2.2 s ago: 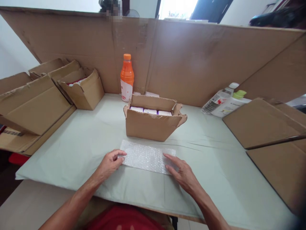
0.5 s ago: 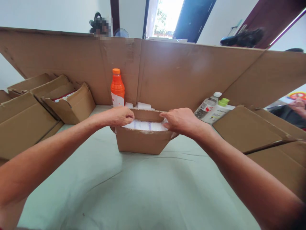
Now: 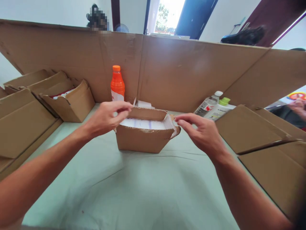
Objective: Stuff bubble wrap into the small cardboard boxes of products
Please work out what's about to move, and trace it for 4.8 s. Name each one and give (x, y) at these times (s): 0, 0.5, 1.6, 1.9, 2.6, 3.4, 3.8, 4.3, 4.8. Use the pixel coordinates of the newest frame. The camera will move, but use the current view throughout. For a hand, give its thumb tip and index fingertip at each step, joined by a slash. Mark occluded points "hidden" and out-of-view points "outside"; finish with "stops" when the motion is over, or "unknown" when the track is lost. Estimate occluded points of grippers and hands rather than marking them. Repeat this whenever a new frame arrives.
cardboard box of white and purple cartons: (144, 131) (145, 131) (216, 153) (237, 135) (242, 132) (205, 125) stops
flat bubble wrap sheet: (146, 124) (146, 121) (221, 147) (256, 145) (260, 141) (254, 140) hidden hidden hidden
cardboard box of white and blue snack bags: (71, 102) (71, 102) (71, 102) (71, 102) (71, 102) (71, 102) (71, 102) (72, 100) (92, 143)
left hand: (125, 115)/(129, 115) (128, 138)/(124, 129) (157, 170)/(155, 151) (153, 177)/(158, 172) (154, 178)/(159, 174) (156, 180)/(163, 175) (117, 156)/(123, 147) (71, 98)/(71, 86) (50, 171)/(43, 153)
right hand: (179, 122)/(174, 123) (163, 142)/(165, 138) (213, 174)/(242, 165) (226, 146)/(269, 148) (228, 150)/(245, 149) (186, 140)/(186, 136) (138, 175)/(132, 168) (135, 179)/(128, 171) (146, 170)/(142, 162)

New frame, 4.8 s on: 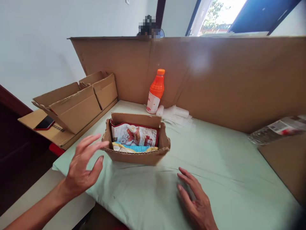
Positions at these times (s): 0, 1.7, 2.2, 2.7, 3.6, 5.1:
cardboard box of white and blue snack bags: (136, 141) (165, 154) (158, 145) (161, 146) (167, 145) (170, 132)
bubble wrap strip: hidden (191, 111) (296, 206) (229, 179) (216, 166) (198, 201)
left hand: (103, 155)/(104, 139) (140, 160)/(139, 154) (142, 157)/(137, 147) (143, 158)/(137, 144) (142, 157)/(137, 149) (174, 214)/(179, 191)
right hand: (179, 186)/(176, 175) (207, 114)/(210, 112) outside outside/(300, 147) (184, 180)/(187, 160) outside

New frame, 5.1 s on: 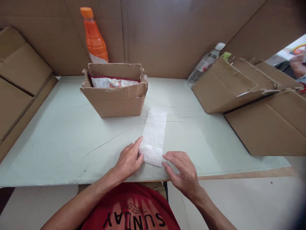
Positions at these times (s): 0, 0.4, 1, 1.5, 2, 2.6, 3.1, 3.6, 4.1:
bubble wrap strip: (154, 137) (151, 138) (149, 140) (145, 142) (144, 148) (140, 156) (148, 153) (128, 74) (119, 95)
left hand: (140, 153)/(141, 137) (140, 163)/(148, 150) (140, 162)/(145, 149) (139, 156)/(141, 144) (135, 153)/(137, 144) (136, 159)/(132, 140) (112, 131)/(111, 112) (96, 106)/(95, 86) (95, 98)/(89, 74)
right hand: (163, 160)/(161, 156) (156, 160)/(149, 158) (154, 161)/(149, 155) (154, 161)/(148, 155) (149, 164)/(147, 155) (147, 160)/(146, 147) (152, 151)/(151, 148) (129, 71)/(129, 72) (121, 85)/(119, 89)

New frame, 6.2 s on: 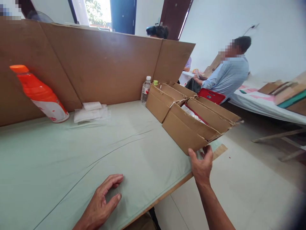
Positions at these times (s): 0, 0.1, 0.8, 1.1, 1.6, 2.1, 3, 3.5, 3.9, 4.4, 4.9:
cardboard box of white and blue snack bags: (192, 128) (183, 127) stops
cardboard box of red snack packets: outside outside outside hidden outside (49, 173) (53, 134) (56, 135) (56, 135) (50, 136) (50, 136)
bubble wrap strip: (92, 106) (92, 106) (92, 106) (92, 106) (92, 106) (92, 106) (92, 106) (94, 100) (110, 131) (114, 133) (108, 144)
left hand: (120, 192)/(124, 178) (118, 193)/(123, 179) outside unknown
right hand: (189, 148)/(206, 143) (188, 154)/(203, 148) unknown

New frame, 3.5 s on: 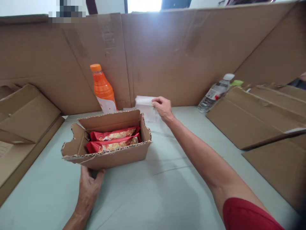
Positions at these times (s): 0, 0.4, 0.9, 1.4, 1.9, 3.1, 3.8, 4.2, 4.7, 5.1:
bubble wrap strip: (146, 104) (169, 152) (171, 154) (183, 185) outside outside (160, 223) (162, 222) (160, 226) (157, 221)
left hand: (102, 165)/(93, 156) (101, 168)/(92, 156) outside/(117, 217) outside/(139, 222) outside outside outside outside outside outside
right hand: (153, 103)/(150, 102) (180, 161)/(177, 156) (185, 168)/(176, 155) (205, 180)/(190, 172) (210, 216)/(198, 210) outside outside outside outside outside

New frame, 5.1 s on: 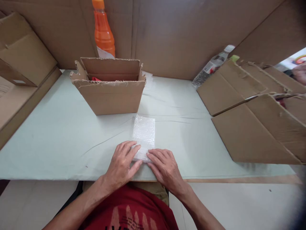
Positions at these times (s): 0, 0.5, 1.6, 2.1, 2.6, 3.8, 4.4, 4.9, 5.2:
cardboard box of red snack packets: (111, 87) (111, 87) (111, 87) (116, 87) (126, 126) (123, 126) (178, 124) (203, 93) (215, 91)
bubble wrap strip: (143, 139) (139, 141) (137, 158) (157, 151) (174, 100) (131, 138) hidden hidden hidden
left hand: (138, 158)/(142, 147) (134, 154)/(136, 143) (132, 161)/(129, 138) (101, 88)/(109, 79) (87, 150)/(99, 147) (90, 147)/(83, 138) (151, 130)/(145, 113) (190, 113)/(189, 99) (196, 110)/(197, 97)
right hand: (151, 163)/(145, 157) (148, 159)/(142, 152) (141, 165)/(140, 145) (160, 150)/(159, 147) (173, 107)/(174, 101) (158, 151)/(158, 136) (190, 159)/(194, 149) (197, 123)/(203, 113) (199, 122)/(204, 113)

